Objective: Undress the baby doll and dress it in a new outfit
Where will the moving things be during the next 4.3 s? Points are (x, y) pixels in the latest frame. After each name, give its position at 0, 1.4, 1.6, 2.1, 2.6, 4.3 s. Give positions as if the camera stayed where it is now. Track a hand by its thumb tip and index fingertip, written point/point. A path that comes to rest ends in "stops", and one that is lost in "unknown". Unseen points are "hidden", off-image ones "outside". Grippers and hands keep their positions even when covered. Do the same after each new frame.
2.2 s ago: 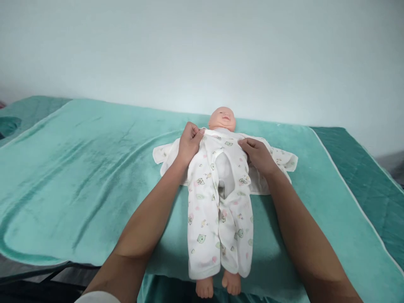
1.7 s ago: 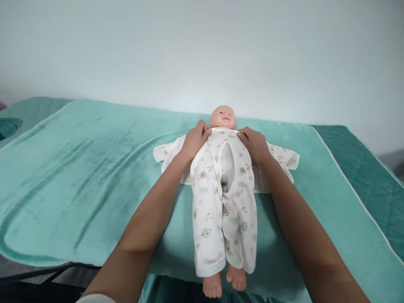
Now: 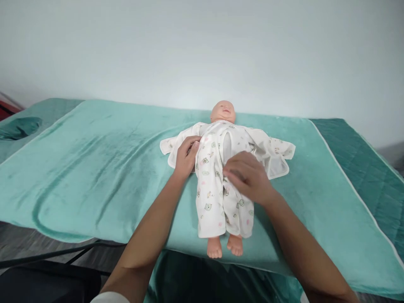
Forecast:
white patterned baby pants: (224, 179) (220, 193) (220, 192) (218, 196) (221, 187) (221, 184)
left hand: (197, 142)/(203, 142) (199, 149)/(203, 137) (199, 150)/(204, 137) (190, 149)/(199, 141) (201, 134)/(205, 133) (199, 148)/(202, 135)
right hand: (231, 165)/(227, 166) (249, 241)/(242, 227) (244, 234)/(237, 229) (236, 260)/(239, 262) (230, 123)/(231, 125) unknown

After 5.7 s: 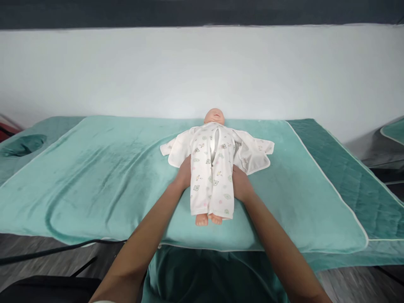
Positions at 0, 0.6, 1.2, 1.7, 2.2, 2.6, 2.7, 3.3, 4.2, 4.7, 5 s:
white patterned button-up baby shirt: (216, 147) (215, 150) (216, 152) (213, 152) (211, 153) (209, 150) (210, 149) (214, 155) stops
left hand: (203, 163)/(205, 159) (192, 178)/(190, 185) (178, 163)/(179, 168) (173, 161)/(174, 160) (172, 160)/(169, 161) (183, 149)/(181, 155) (195, 150)/(192, 155) (209, 125)/(211, 128) stops
right hand: (221, 178)/(221, 177) (228, 179)/(230, 183) (259, 153)/(262, 152) (245, 149)/(251, 151) (230, 133)/(232, 137) (218, 130)/(218, 133) (218, 130)/(218, 132) (218, 131)/(220, 133) (217, 125)/(215, 127) stops

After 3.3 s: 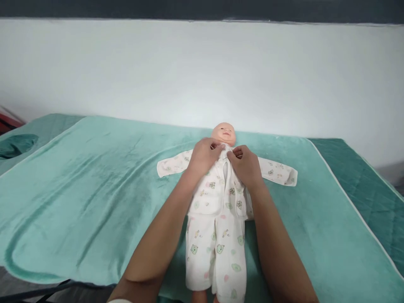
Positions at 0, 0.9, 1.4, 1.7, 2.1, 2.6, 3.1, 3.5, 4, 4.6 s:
left hand: (220, 146)/(221, 148) (224, 146)/(225, 149) (222, 148)/(222, 150) (223, 148)/(222, 150) (227, 147)/(224, 146) (221, 150)/(222, 148) (216, 156)/(226, 151) (215, 157)/(222, 153) (221, 167)/(221, 165) (222, 166)/(221, 168)
right hand: (230, 153)/(232, 154) (229, 148)/(227, 148) (229, 149)/(225, 148) (226, 150)/(224, 149) (223, 156)/(224, 151) (222, 157)/(224, 149) (222, 164)/(224, 158) (222, 170)/(222, 156) (228, 169)/(232, 171) (226, 167)/(226, 167)

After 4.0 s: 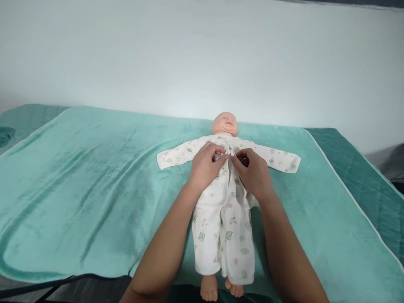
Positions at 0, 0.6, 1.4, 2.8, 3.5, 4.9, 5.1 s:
left hand: (226, 156)/(225, 154) (227, 154)/(226, 157) (228, 155)/(227, 161) (232, 172)/(227, 173) (230, 173)/(226, 174) (229, 174)/(226, 175) (230, 176)/(227, 177)
right hand: (233, 157)/(236, 160) (233, 155)/(232, 156) (227, 162)/(230, 155) (232, 164)/(234, 177) (230, 164)/(234, 179) (232, 162)/(235, 175) (231, 162)/(235, 174)

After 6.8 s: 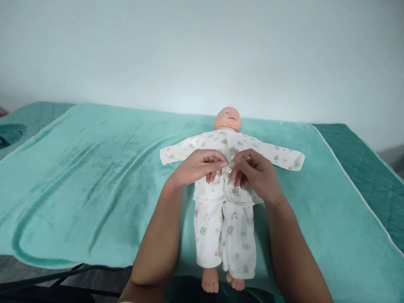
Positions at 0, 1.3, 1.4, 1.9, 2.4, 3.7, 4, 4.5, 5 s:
white patterned baby pants: (225, 234) (225, 234) (225, 234) (225, 234) (225, 234) (229, 260) (231, 283) outside outside
white patterned button-up baby shirt: (228, 165) (229, 172) (230, 172) (230, 167) (231, 167) (241, 194) stops
left hand: (228, 168)/(226, 169) (220, 147)/(225, 137) (211, 150)/(216, 139) (176, 159)/(171, 145) (159, 156)/(160, 144) (201, 263)/(202, 261) (192, 277)/(192, 278) (189, 272)/(190, 272) (191, 183)/(194, 178)
right hand: (233, 159)/(234, 165) (233, 153)/(226, 142) (238, 156)/(232, 143) (280, 171)/(288, 159) (282, 170)/(288, 159) (252, 271)/(250, 269) (244, 290)/(240, 276) (228, 280)/(221, 282) (258, 179)/(262, 171)

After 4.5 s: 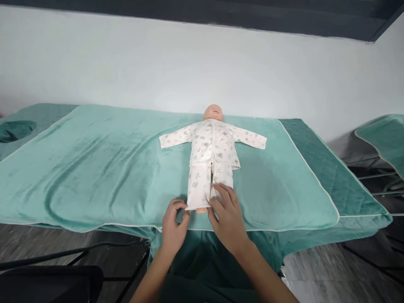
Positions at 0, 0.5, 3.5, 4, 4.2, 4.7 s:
crumpled white baby clothes with teal print: hidden hidden hidden (217, 186) (266, 171) (273, 167)
left hand: (187, 210)/(188, 209) (186, 154)/(188, 152) unknown
right hand: (213, 206)/(208, 206) (233, 150)/(237, 148) (222, 214)/(225, 192) (215, 206)/(220, 159) (272, 179)/(274, 152) (263, 185)/(263, 166)

